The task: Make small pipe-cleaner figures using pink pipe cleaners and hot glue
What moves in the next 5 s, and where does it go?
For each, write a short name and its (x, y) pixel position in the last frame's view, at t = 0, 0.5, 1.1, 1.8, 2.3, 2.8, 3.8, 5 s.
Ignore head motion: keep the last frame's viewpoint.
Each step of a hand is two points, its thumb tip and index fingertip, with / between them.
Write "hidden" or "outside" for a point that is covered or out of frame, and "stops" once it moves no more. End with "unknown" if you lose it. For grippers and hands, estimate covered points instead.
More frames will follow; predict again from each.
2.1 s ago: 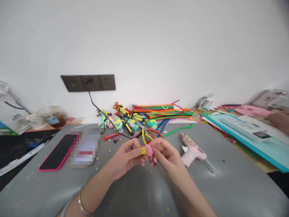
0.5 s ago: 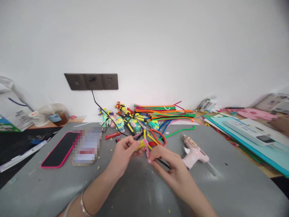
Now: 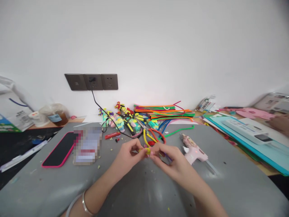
yellow and pink pipe-cleaner figure: (148, 151) (155, 163) (149, 148) (147, 149) (148, 148) (148, 150) (144, 147) (150, 154)
left hand: (151, 149)/(142, 154) (155, 161)/(145, 164) (148, 148)/(141, 152) (146, 148)/(149, 150) (150, 155)/(147, 143) (150, 158)/(149, 143) (147, 152)/(143, 141) (153, 163)/(150, 151)
right hand: (151, 154)/(153, 160) (153, 149)/(156, 153) (149, 149)/(148, 154) (149, 152)/(152, 146) (151, 150)/(150, 149) (151, 154)/(148, 151) (196, 165)/(191, 156) (155, 159)/(155, 164)

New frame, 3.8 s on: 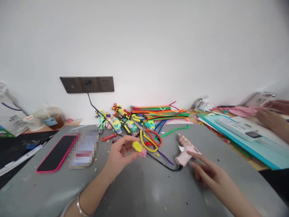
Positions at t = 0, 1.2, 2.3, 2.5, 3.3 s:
yellow and pink pipe-cleaner figure: (139, 148) (145, 155) (144, 155) (144, 155) (140, 151)
pink hot glue gun: (188, 149) (188, 149) (189, 148) (196, 150) (188, 155)
left hand: (142, 153)/(138, 142) (149, 163)/(146, 151) (147, 160)/(145, 153) (147, 160)/(145, 152) (142, 157)/(138, 146)
right hand: (191, 164)/(187, 155) (151, 159)/(150, 164) (180, 156)/(180, 157) (190, 156)/(189, 158) (192, 169)/(175, 173)

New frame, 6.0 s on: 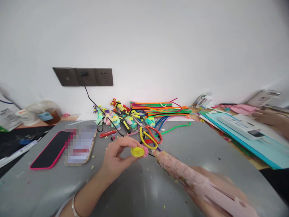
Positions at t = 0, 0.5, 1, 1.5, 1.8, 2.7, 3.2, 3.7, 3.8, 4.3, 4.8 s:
yellow and pink pipe-cleaner figure: (140, 152) (139, 152) (139, 152) (138, 150) (137, 148) (137, 148) (140, 153) (141, 154) (142, 152) (144, 149) (145, 149)
pink hot glue gun: hidden (194, 176) (191, 176) (217, 159) (200, 143) (192, 145) stops
left hand: (142, 156)/(137, 148) (143, 158)/(138, 149) (142, 156)/(136, 149) (139, 154)/(134, 147) (140, 152)/(136, 143) (140, 150)/(136, 148) (142, 154)/(141, 154) (143, 154)/(143, 155) (143, 153)/(142, 154) (141, 151)/(141, 159) (139, 154)/(140, 158)

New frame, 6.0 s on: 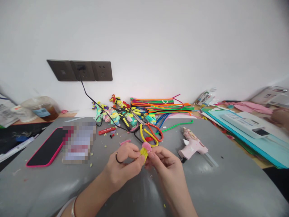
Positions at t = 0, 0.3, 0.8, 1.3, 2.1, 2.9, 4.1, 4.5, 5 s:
left hand: (141, 157)/(141, 163) (142, 156)/(142, 164) (142, 156)/(142, 166) (144, 161)/(148, 163) (145, 160)/(150, 165) (147, 156)/(143, 159) (153, 166)/(140, 163) (153, 165)/(135, 167) (152, 164)/(135, 167)
right hand: (147, 151)/(147, 156) (148, 151)/(146, 156) (148, 152)/(145, 159) (148, 151)/(145, 154) (152, 151)/(150, 155) (147, 147)/(146, 149) (146, 149)/(144, 151) stops

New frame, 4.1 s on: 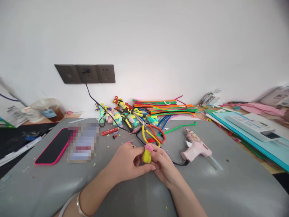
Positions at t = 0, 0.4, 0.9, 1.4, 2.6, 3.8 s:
left hand: (155, 168)/(142, 164) (154, 166)/(137, 168) stops

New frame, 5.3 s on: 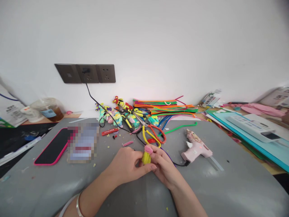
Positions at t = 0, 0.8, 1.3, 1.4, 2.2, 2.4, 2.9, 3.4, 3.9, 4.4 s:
yellow and pink pipe-cleaner figure: (147, 155) (147, 155) (147, 155) (147, 155) (147, 155) (147, 155) (146, 155) (147, 155) (146, 151) (145, 148)
left hand: (156, 165)/(139, 169) (155, 166)/(137, 168) (155, 166)/(137, 168) (155, 166)/(137, 169) (148, 163)/(139, 169) (148, 163)/(139, 169) (147, 163)/(139, 169) (148, 163)/(139, 168) (148, 156)/(138, 167) (148, 152)/(140, 165)
right hand: (147, 153)/(146, 154) (147, 154)/(146, 154) (147, 154)/(146, 155) (147, 154)/(146, 154) (147, 154)/(145, 153) (147, 154)/(145, 154) (147, 154)/(145, 154) (147, 154)/(145, 153) (148, 150)/(149, 154) (149, 148)/(148, 151)

